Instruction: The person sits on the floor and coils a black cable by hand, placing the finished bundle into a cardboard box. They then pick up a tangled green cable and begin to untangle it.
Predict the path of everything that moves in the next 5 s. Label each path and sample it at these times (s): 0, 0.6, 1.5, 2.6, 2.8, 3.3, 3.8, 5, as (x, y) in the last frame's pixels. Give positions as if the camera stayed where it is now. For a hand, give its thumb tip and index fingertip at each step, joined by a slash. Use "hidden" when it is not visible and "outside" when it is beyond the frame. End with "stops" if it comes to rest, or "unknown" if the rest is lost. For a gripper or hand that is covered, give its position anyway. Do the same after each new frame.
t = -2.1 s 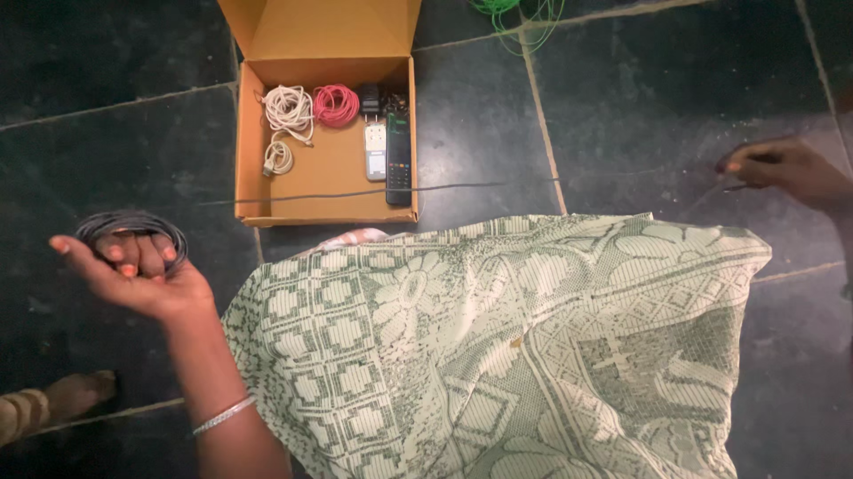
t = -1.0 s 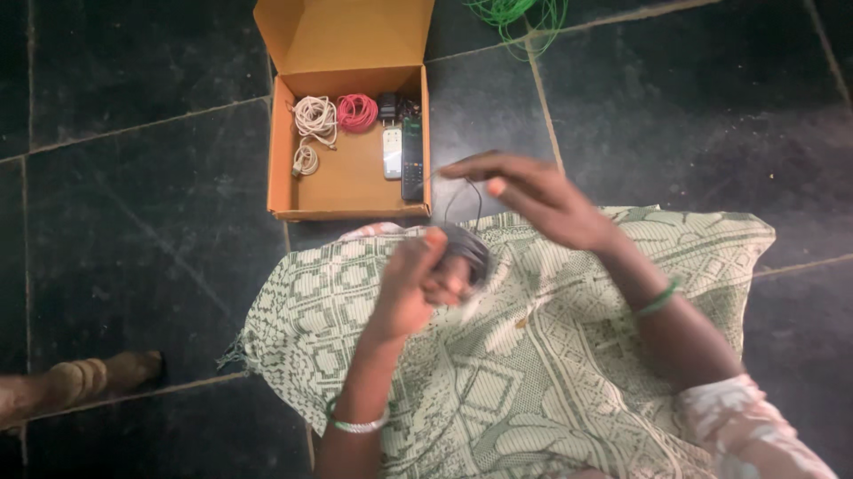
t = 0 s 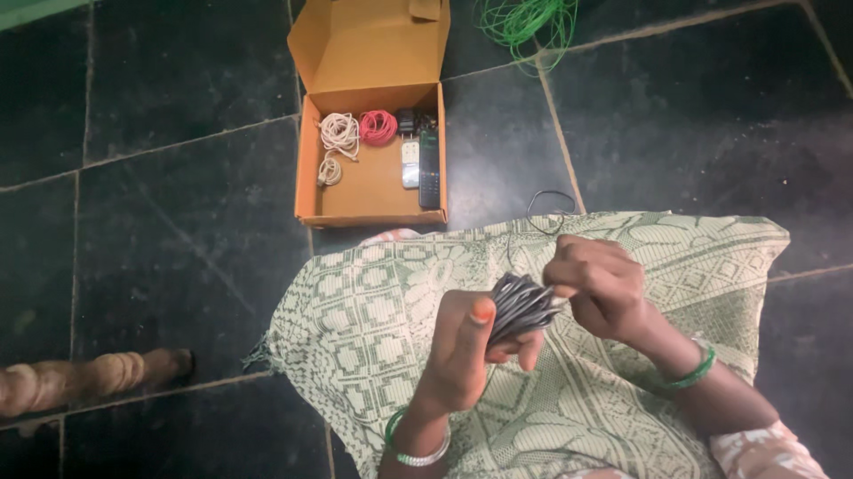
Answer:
black cable: (520, 305) (458, 205) (516, 249) (430, 217) (454, 219) (499, 252) (496, 246) (405, 233)
left hand: (471, 302)/(528, 343) (383, 292)/(481, 168) (488, 269)/(529, 271) (410, 276)/(438, 184) (438, 275)/(467, 194) (473, 284)/(533, 252) (401, 288)/(527, 260) (353, 233)/(387, 265)
right hand: (552, 272)/(548, 273) (515, 265)/(527, 264) (543, 223)/(533, 214) (499, 257)/(507, 251) (520, 237)/(528, 231) (529, 225)/(534, 219) (536, 227)/(520, 216) (555, 224)/(541, 225)

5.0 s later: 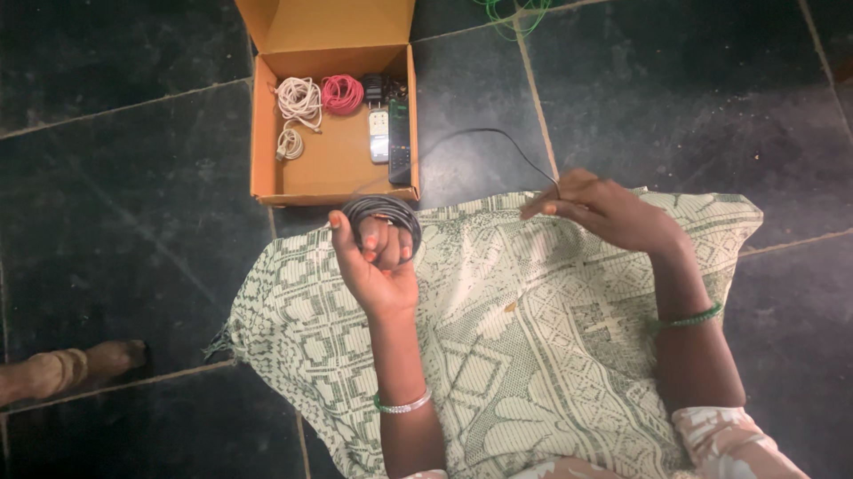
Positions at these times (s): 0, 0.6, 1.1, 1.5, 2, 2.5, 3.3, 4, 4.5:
black cable: (384, 218) (418, 216) (452, 222) (488, 226) (501, 229) (489, 226) (465, 226) stops
left hand: (326, 220)/(366, 254) (372, 215)/(399, 244) (397, 221)/(427, 253) (431, 207)/(457, 251) (448, 205)/(470, 256) (442, 206)/(463, 253) (403, 224)/(434, 265) (404, 234)/(444, 275) (405, 234)/(444, 276)
right hand: (543, 205)/(528, 206) (586, 203)/(554, 231) (549, 241)/(552, 238) (564, 227)/(584, 214) (563, 212)/(580, 192) (549, 222)/(567, 212) (543, 239)/(571, 254) (544, 246)/(567, 270) (545, 271)/(571, 285)

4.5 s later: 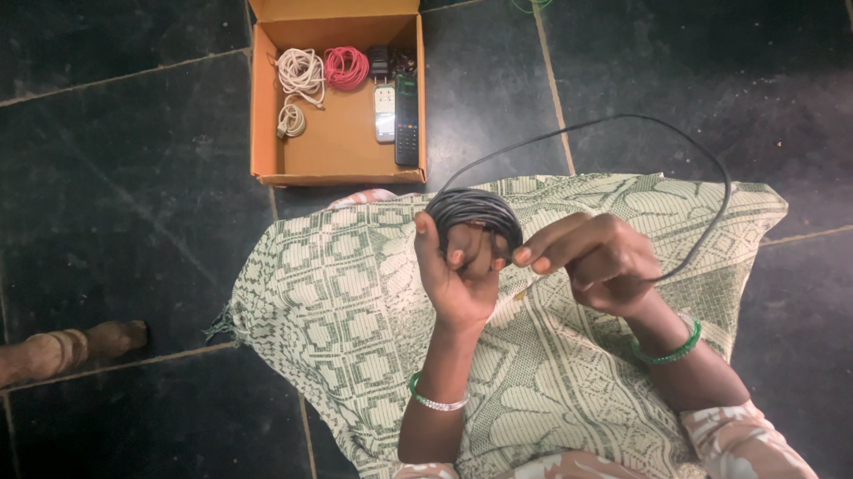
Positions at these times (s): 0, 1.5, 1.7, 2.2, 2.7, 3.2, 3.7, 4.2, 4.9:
black cable: (475, 217) (478, 216) (477, 216) (471, 213) (482, 234) (567, 313) (574, 313) (567, 377) (539, 399)
left hand: (409, 221)/(450, 266) (427, 223)/(463, 260) (425, 224)/(459, 253) (417, 218)/(451, 252) (473, 265)/(504, 252) (642, 367)/(592, 317) (635, 379)/(560, 359) (603, 439)/(563, 402) (510, 433)/(507, 432)
right hand: (558, 266)/(585, 282) (567, 218)/(582, 240) (568, 229)/(563, 244) (522, 250)/(523, 237) (529, 249)/(526, 236) (579, 278)/(586, 269) (570, 312)/(592, 287) (569, 363)/(563, 310) (538, 394)/(536, 366)

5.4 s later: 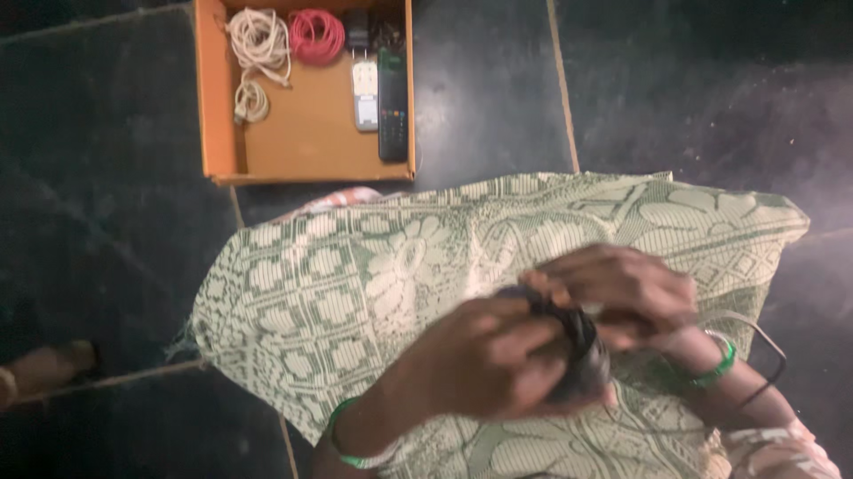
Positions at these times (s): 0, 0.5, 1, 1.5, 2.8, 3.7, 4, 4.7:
black cable: (570, 341) (483, 164) (475, 162) (462, 169) (450, 157) stops
left hand: (607, 410)/(560, 348) (498, 167)/(475, 171) (476, 150)/(477, 182) (437, 133)/(436, 180) (422, 128)/(429, 156) (432, 129)/(441, 149) (426, 133)/(424, 175) (419, 129)/(424, 174)
right hand: (580, 325)/(564, 288) (467, 158)/(477, 128) (484, 181)/(468, 145) (483, 163)/(472, 164) (500, 126)/(490, 110) (478, 174)/(465, 144) (523, 139)/(516, 130) (475, 174)/(463, 160)

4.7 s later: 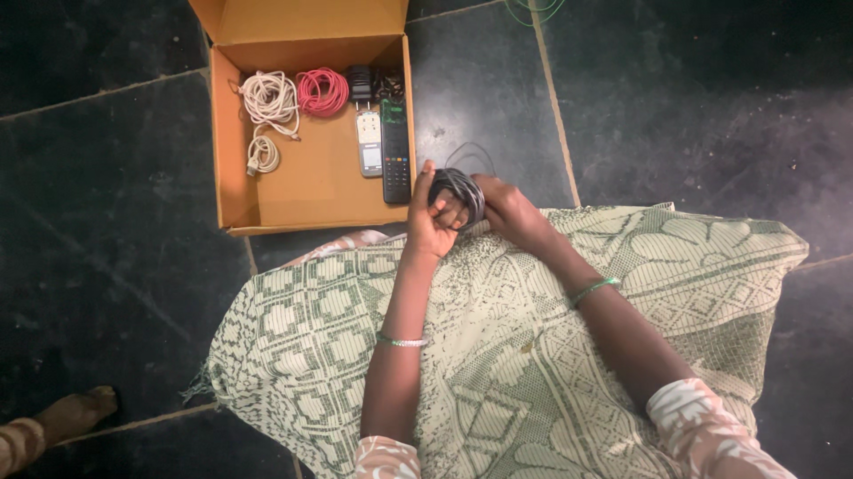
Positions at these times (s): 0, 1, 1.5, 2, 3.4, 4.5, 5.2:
black cable: (456, 196) (476, 208) (479, 206) (460, 190) (449, 176) (471, 179) (480, 181)
left hand: (422, 165)/(427, 208) (460, 175)/(458, 200) (467, 179)/(466, 213) (452, 170)/(457, 201) (431, 171)/(444, 183) (475, 182)/(482, 185) (477, 187)/(472, 177)
right hand: (478, 206)/(466, 194) (512, 151)/(505, 145) (527, 142)/(527, 136) (521, 149)/(516, 149) (480, 197)/(468, 191) (483, 185)/(473, 191) (492, 181)/(490, 157)

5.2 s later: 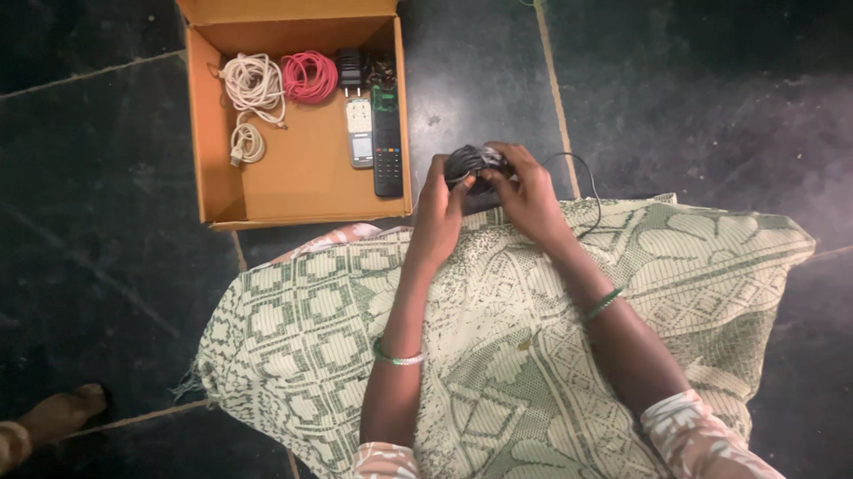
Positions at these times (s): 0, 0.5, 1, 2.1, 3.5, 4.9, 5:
black cable: (476, 170) (482, 178) (468, 186) (460, 184) (481, 214) (469, 206) (468, 203)
left hand: (473, 177)/(468, 166) (481, 181)/(471, 173) (480, 191)/(469, 184) (465, 190)/(448, 175) (479, 209)/(475, 196) (457, 201)/(456, 188) (462, 199)/(458, 189)
right hand: (488, 170)/(487, 144) (494, 179)/(490, 157) (490, 188)/(489, 172) (480, 191)/(473, 170) (508, 146)/(514, 142) (476, 177)/(467, 173) (477, 175)/(469, 171)

